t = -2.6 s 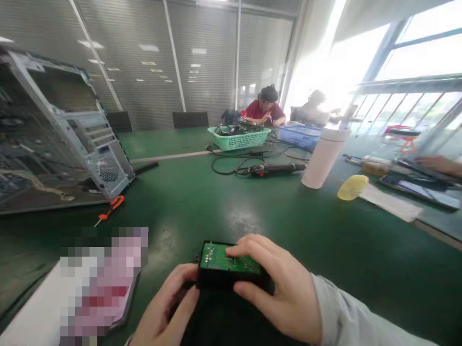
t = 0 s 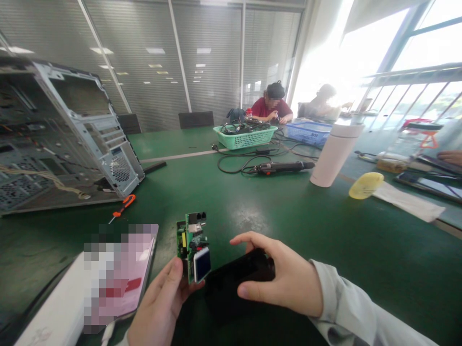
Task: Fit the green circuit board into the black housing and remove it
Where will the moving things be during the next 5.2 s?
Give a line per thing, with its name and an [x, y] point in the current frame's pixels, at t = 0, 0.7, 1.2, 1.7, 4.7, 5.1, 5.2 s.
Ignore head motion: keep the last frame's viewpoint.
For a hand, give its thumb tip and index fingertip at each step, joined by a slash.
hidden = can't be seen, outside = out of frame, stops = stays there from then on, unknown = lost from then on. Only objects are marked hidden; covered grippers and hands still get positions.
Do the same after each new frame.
green circuit board with display: [193, 250] [192, 252] [199, 255] [201, 257] hidden [301, 231] [263, 254]
black plastic housing: [240, 277] [249, 243] [351, 211] [414, 220] hidden [304, 237] [267, 256]
left hand: [183, 254]/[198, 251] [181, 249]/[204, 260] [182, 255]/[200, 264] [186, 259]/[200, 269] [206, 283]/[211, 271] [207, 282]/[208, 262] [208, 284]/[204, 254]
right hand: [235, 296]/[231, 247] [249, 224]/[226, 252] [347, 215]/[353, 203] [387, 218]/[406, 188] unknown

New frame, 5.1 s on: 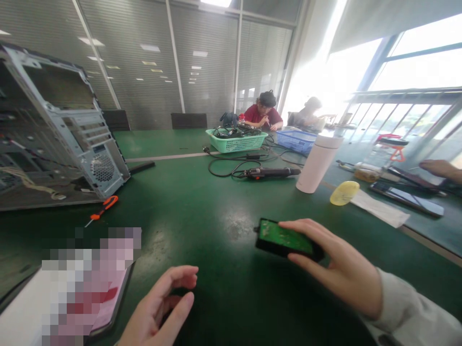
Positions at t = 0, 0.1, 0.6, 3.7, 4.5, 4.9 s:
green circuit board with display: [285, 236] [248, 261] [205, 264] hidden [174, 260] [179, 246]
black plastic housing: [287, 242] [251, 263] [207, 281] [233, 256] [366, 227] [372, 230]
left hand: [190, 290]/[192, 269] [191, 292]/[188, 261] [177, 280]/[185, 266] unknown
right hand: [293, 250]/[282, 226] [258, 271]/[244, 249] [208, 287]/[213, 274] [230, 233]/[210, 271] [357, 232]/[359, 219] unknown

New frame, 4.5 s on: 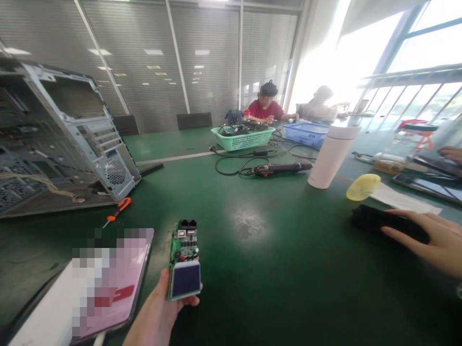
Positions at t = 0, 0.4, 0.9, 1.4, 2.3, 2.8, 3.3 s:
green circuit board with display: [186, 259] [189, 245] [208, 245] [229, 281] [258, 253] [330, 209] [406, 215]
black plastic housing: [390, 224] [398, 227] [416, 234] stops
left hand: [177, 260]/[190, 262] [183, 247]/[200, 249] [192, 247]/[207, 255] [224, 292]/[225, 263] [199, 250]/[210, 255] [216, 271]/[224, 284] [215, 269]/[225, 279]

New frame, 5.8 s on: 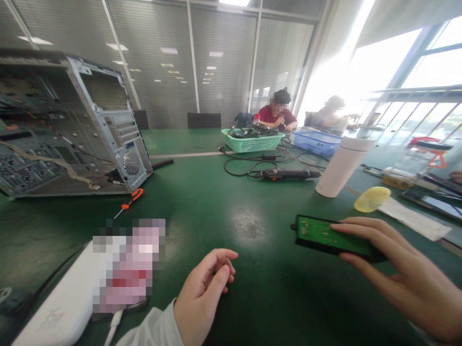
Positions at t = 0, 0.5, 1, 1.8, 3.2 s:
green circuit board with display: [332, 235] [243, 232] [246, 242] [248, 254] [240, 267]
black plastic housing: [336, 240] [243, 244] [251, 249] [253, 254] [258, 255]
left hand: [231, 265]/[237, 259] [224, 271]/[216, 229] [221, 268]/[212, 230] [225, 261]/[226, 247] [230, 276]/[233, 254]
right hand: [342, 253]/[333, 228] [243, 243]/[243, 238] [248, 235]/[238, 264] [257, 261]/[246, 239] [252, 272]/[249, 225]

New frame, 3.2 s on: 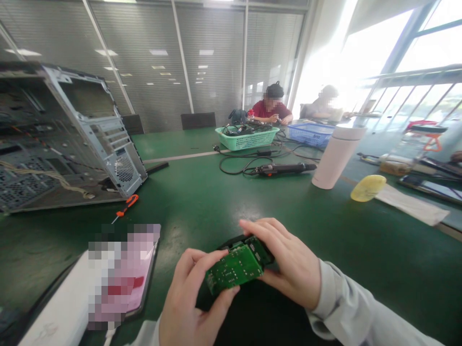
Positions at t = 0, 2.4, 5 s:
green circuit board with display: [234, 268] [225, 255] hidden
black plastic housing: [244, 258] hidden [430, 234]
left hand: [224, 278]/[226, 256] [221, 261]/[221, 251] [220, 272]/[229, 260]

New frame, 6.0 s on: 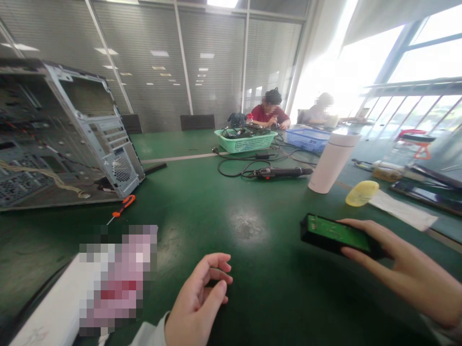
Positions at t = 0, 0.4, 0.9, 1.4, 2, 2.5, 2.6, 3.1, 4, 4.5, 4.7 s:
green circuit board with display: [338, 233] [237, 248] [241, 245] [245, 241] [246, 262] [241, 280] [241, 278] [214, 252] [210, 252] stops
black plastic housing: [341, 239] [240, 249] [248, 250] [249, 253] [251, 263] [255, 274] [258, 269] [265, 229] [258, 247] hidden hidden
left hand: [221, 279]/[227, 262] [217, 269]/[209, 240] [212, 265]/[217, 245] [211, 266]/[208, 242] [222, 275]/[223, 262] [232, 292]/[231, 261] [233, 290]/[232, 261] [200, 250]/[218, 257] [201, 246]/[221, 249] [198, 245]/[220, 251] [197, 243]/[220, 251]
right hand: [340, 247]/[338, 225] [249, 259]/[240, 232] [246, 234]/[251, 249] [250, 252]/[246, 236] [248, 288]/[248, 248] [248, 310]/[241, 255] [250, 311]/[240, 246] [258, 235]/[263, 218] [259, 244]/[250, 244] unknown

